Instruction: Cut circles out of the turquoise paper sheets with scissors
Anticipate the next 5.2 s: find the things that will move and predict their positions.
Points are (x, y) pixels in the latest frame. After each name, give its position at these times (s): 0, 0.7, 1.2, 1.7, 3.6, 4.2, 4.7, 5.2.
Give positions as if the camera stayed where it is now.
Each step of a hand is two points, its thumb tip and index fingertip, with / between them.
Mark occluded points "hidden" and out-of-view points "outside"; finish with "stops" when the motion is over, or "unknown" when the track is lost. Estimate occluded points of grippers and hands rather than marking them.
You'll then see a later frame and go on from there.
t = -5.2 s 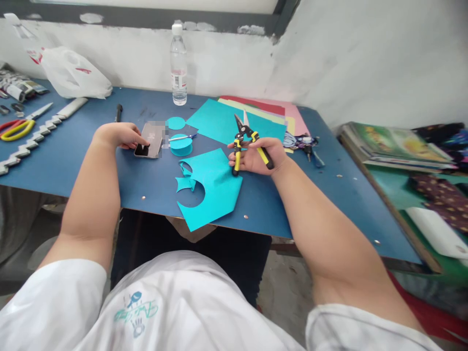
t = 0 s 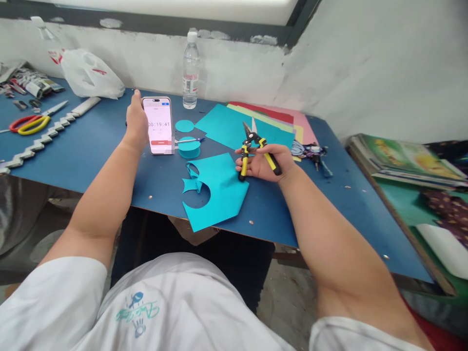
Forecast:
smartphone: (159, 125) (159, 125) (161, 132) (163, 141) stops
yellow and black scissors: (254, 144) (254, 143) (254, 143) (254, 140) (242, 166) (241, 175) (241, 172) (238, 170)
turquoise paper sheet with cutouts: (221, 189) (221, 189) (221, 189) (221, 189) (225, 52) (217, 126) (211, 124) (205, 123)
right hand: (254, 151)/(244, 151) (255, 152)/(246, 151) (256, 152)/(245, 150) (255, 153)/(245, 150) (234, 194)/(225, 170) (230, 198)/(226, 181) (231, 202)/(221, 170) (227, 190)/(220, 171)

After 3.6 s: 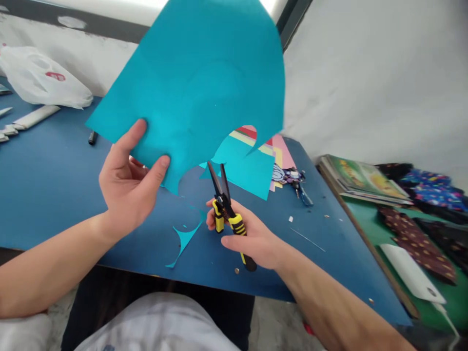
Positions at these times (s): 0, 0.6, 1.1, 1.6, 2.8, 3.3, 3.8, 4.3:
yellow and black scissors: (225, 207) (224, 216) (225, 214) (221, 210) (217, 218) (215, 221) (216, 220) (217, 218)
turquoise paper sheet with cutouts: (201, 83) (196, 159) (189, 158) (181, 156) (166, 165) (164, 163) stops
left hand: (171, 172)/(133, 124) (194, 190)/(190, 184) unknown
right hand: (216, 243)/(206, 210) (213, 246)/(208, 224) (213, 256)/(202, 210) (208, 238)/(200, 210) (204, 255)/(196, 233) (205, 258)/(191, 230) (205, 258)/(195, 234) (204, 250)/(193, 229)

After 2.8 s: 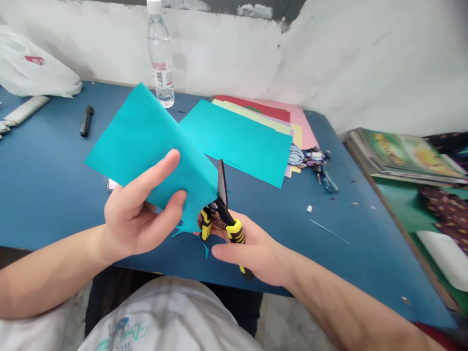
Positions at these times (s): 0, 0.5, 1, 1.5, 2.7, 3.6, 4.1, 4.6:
turquoise paper sheet with cutouts: (157, 156) (152, 155) (150, 152) (153, 152) (164, 153) (165, 156) (167, 151) (161, 145)
left hand: (182, 201)/(174, 155) (196, 200)/(166, 151) (208, 219)/(175, 155) (201, 221)/(169, 156) (194, 208)/(168, 158) (195, 208)/(175, 152) (270, 203)/(222, 62) (185, 206)/(178, 152)
right hand: (205, 253)/(197, 228) (207, 256)/(192, 225) (207, 257)/(195, 230) (206, 248)/(193, 225) (203, 246)/(194, 224) (209, 244)/(212, 235) (210, 241)/(213, 233) unknown

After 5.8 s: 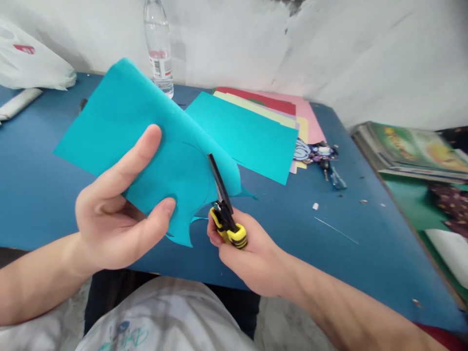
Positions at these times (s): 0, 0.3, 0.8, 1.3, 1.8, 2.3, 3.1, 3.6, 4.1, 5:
turquoise paper sheet with cutouts: (155, 141) (156, 142) (158, 149) (161, 155) (156, 153) (155, 154) (161, 154) (163, 155) (167, 159) (164, 156)
left hand: (174, 207)/(158, 137) (180, 212)/(155, 138) (182, 213)/(163, 140) (175, 203)/(160, 133) (281, 193)/(206, 1) unknown
right hand: (221, 255)/(218, 240) (224, 256)/(220, 241) (221, 256)/(218, 241) (220, 254)/(219, 242) (222, 254)/(222, 243) (225, 254)/(226, 244) (224, 253)/(226, 242) (223, 250)/(227, 243) (219, 252)/(216, 237) (220, 255)/(214, 237)

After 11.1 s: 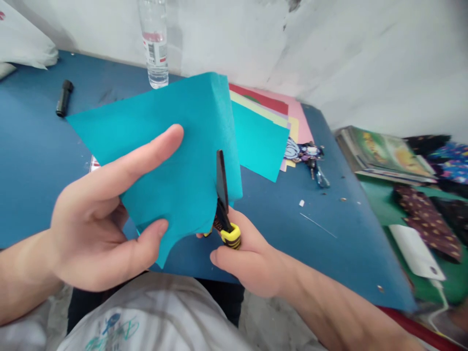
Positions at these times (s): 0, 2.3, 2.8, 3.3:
right hand: (214, 254)/(208, 238) (216, 260)/(218, 243) (218, 261)/(219, 245) (217, 259)/(212, 245)

